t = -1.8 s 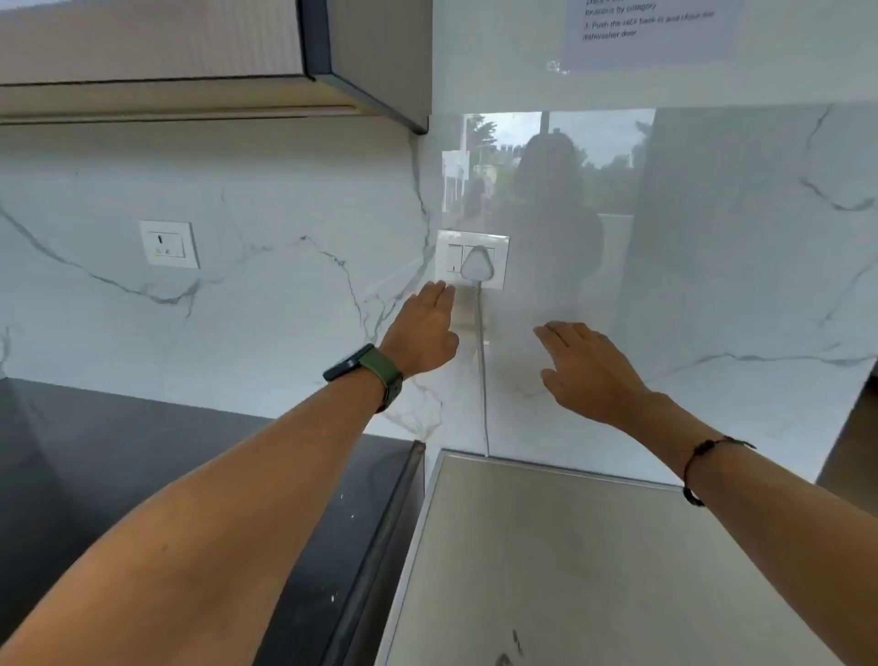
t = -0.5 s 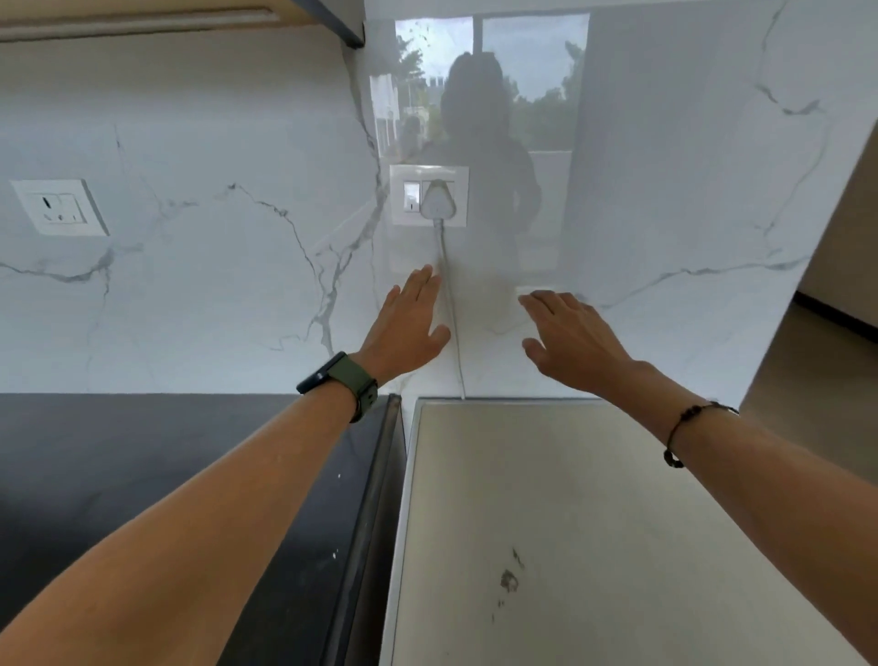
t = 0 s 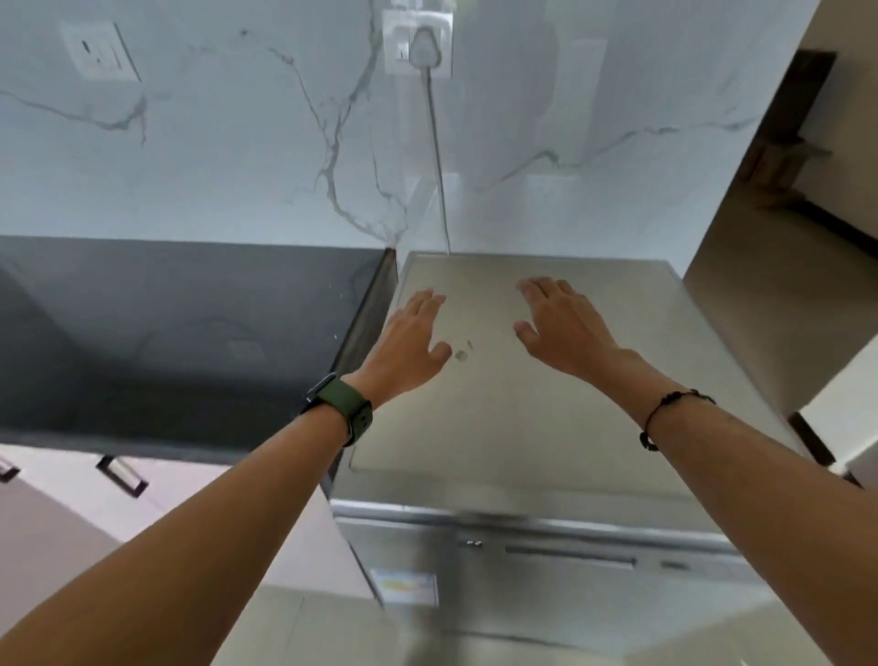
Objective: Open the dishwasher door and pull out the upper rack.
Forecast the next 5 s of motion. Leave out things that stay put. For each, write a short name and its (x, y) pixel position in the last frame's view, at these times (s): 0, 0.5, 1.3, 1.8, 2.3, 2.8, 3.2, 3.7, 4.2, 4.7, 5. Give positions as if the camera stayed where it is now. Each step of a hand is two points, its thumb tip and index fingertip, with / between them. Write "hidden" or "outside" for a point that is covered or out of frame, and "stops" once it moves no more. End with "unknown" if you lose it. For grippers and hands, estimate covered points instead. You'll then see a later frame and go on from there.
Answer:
stainless steel dishwasher door: (549, 597) (549, 597) (552, 594) (565, 586) outside outside outside outside outside outside outside
left hand: (447, 342)/(442, 289) (456, 501)/(455, 446) (542, 567)/(559, 580) (540, 536)/(551, 556) outside outside outside outside outside outside outside
right hand: (518, 319)/(521, 279) (578, 480)/(581, 425) (595, 542)/(578, 549) (575, 537)/(584, 551) outside outside outside outside outside outside outside

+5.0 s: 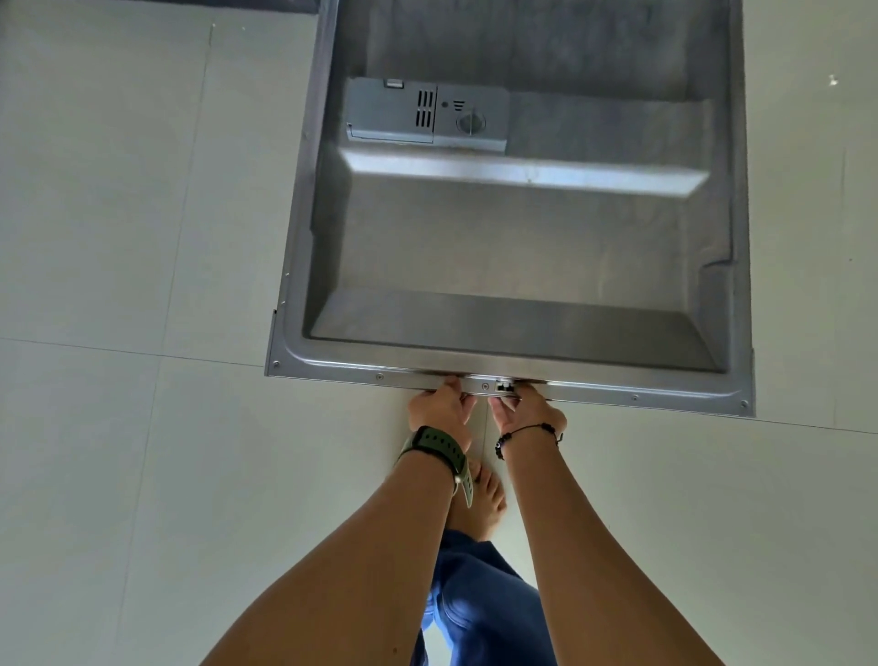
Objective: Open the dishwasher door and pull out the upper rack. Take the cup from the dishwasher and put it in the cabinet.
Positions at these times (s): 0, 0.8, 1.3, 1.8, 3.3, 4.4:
left hand: (460, 384)/(464, 388) (450, 399)/(460, 397) (430, 231)/(439, 206) outside outside outside
right hand: (504, 383)/(517, 395) (505, 405)/(502, 404) (570, 236)/(559, 228) outside outside outside

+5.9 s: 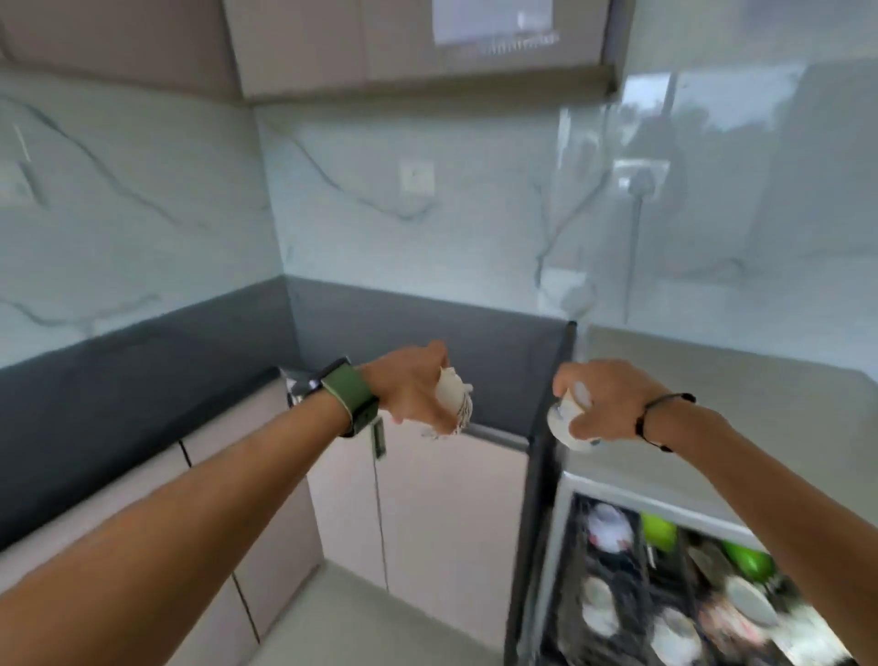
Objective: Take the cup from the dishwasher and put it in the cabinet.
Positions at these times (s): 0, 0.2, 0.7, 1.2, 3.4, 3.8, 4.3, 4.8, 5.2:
brown cabinet door with paper drawing: (487, 38) (487, 38) (487, 38) (487, 38) outside outside outside outside outside
white cup with brown patterned rim: (450, 401) (338, 311) (284, 149) (322, 224) hidden hidden hidden hidden hidden
white cup with blue flower: (572, 419) (450, 311) (383, 136) (363, 215) hidden hidden hidden hidden hidden
left hand: (456, 428)/(446, 376) (341, 332)/(345, 281) (289, 164)/(307, 127) (322, 230)/(333, 210) (371, 80)/(375, 82) (347, 53)/(338, 63) (345, 13)/outside outside outside
right hand: (579, 426)/(555, 397) (467, 329)/(452, 304) (388, 165)/(408, 153) (373, 234)/(370, 226) (399, 71)/(395, 76) (381, 61)/(389, 74) outside outside outside

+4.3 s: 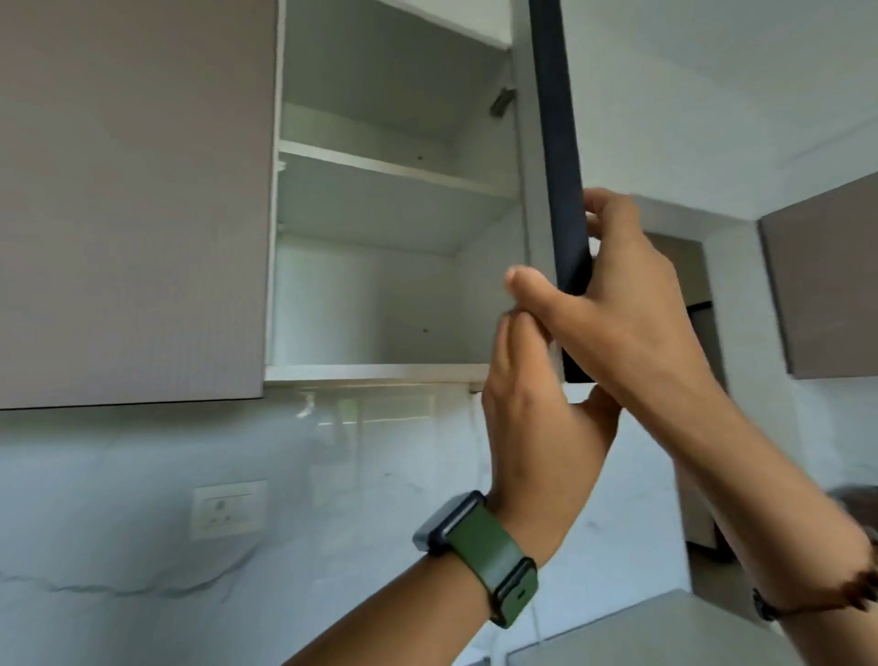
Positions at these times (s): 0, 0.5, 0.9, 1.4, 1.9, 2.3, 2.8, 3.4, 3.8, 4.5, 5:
brown cabinet door with paper drawing: (551, 172) (704, 185) (710, 226) (518, 314) stops
white cup with brown patterned rim: hidden hidden hidden outside outside outside outside (287, 563) (333, 335) (315, 348) (327, 349)
white cup with blue flower: hidden hidden hidden hidden outside outside outside (376, 537) (399, 342) (376, 346) (394, 347)
left hand: (620, 358)/(570, 310) (804, 359)/(776, 283) (812, 346)/(817, 314) (611, 453)/(619, 406) outside/(279, 655) outside outside (304, 603)/(301, 530) (343, 337)/(330, 308) (332, 344)/(313, 338) (353, 348)/(321, 339)
right hand: (507, 256)/(558, 187) outside outside (769, 397)/(771, 344) outside/(361, 641) outside outside (376, 573)/(363, 527) (391, 350)/(384, 339) (372, 351)/(354, 341) (394, 348)/(370, 336)

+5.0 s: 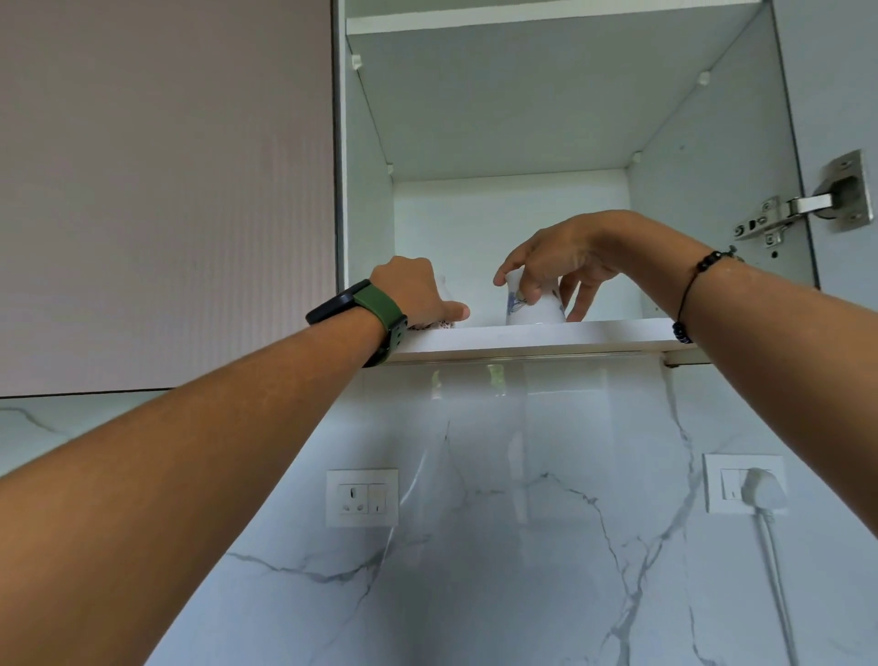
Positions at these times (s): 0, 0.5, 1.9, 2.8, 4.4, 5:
left hand: (470, 304)/(426, 294) (466, 274)/(428, 223) unknown
right hand: (534, 300)/(498, 287) (542, 302)/(542, 249) unknown

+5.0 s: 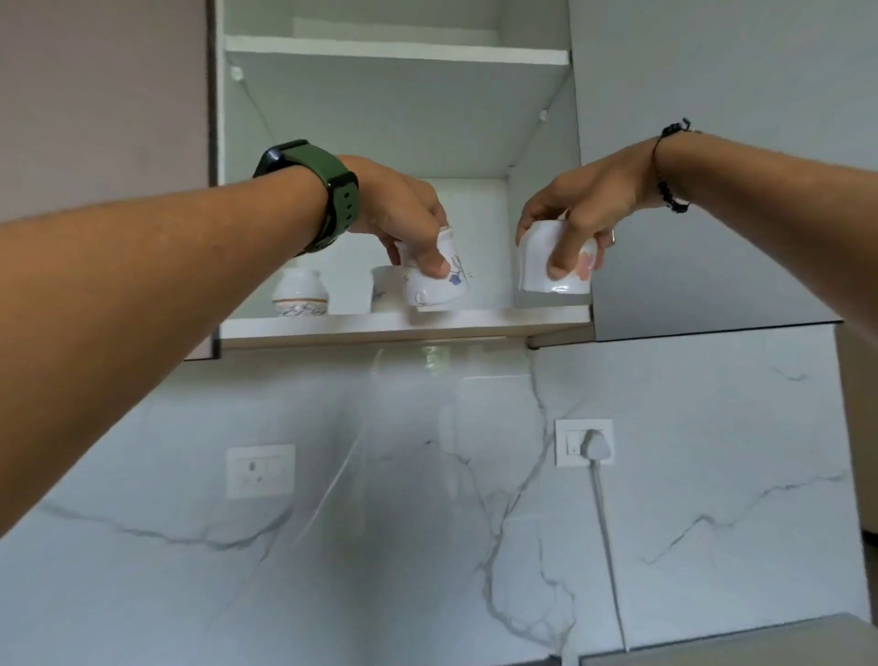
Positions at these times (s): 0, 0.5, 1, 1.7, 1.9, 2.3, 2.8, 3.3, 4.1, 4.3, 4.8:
white cup with blue flower: (435, 271) (460, 289) (471, 290) (474, 298) (476, 300) hidden hidden hidden hidden hidden hidden
white cup with orange flower: (556, 257) (524, 279) (532, 287) (543, 298) (543, 298) hidden hidden hidden hidden hidden hidden
left hand: (445, 271)/(447, 259) (477, 282)/(463, 279) (482, 285)/(475, 288) (548, 324)/(548, 288) (596, 411)/(597, 367) unknown
right hand: (555, 275)/(528, 257) (518, 289)/(508, 276) (533, 299)/(516, 291) (567, 354)/(558, 334) (643, 456)/(634, 424) unknown

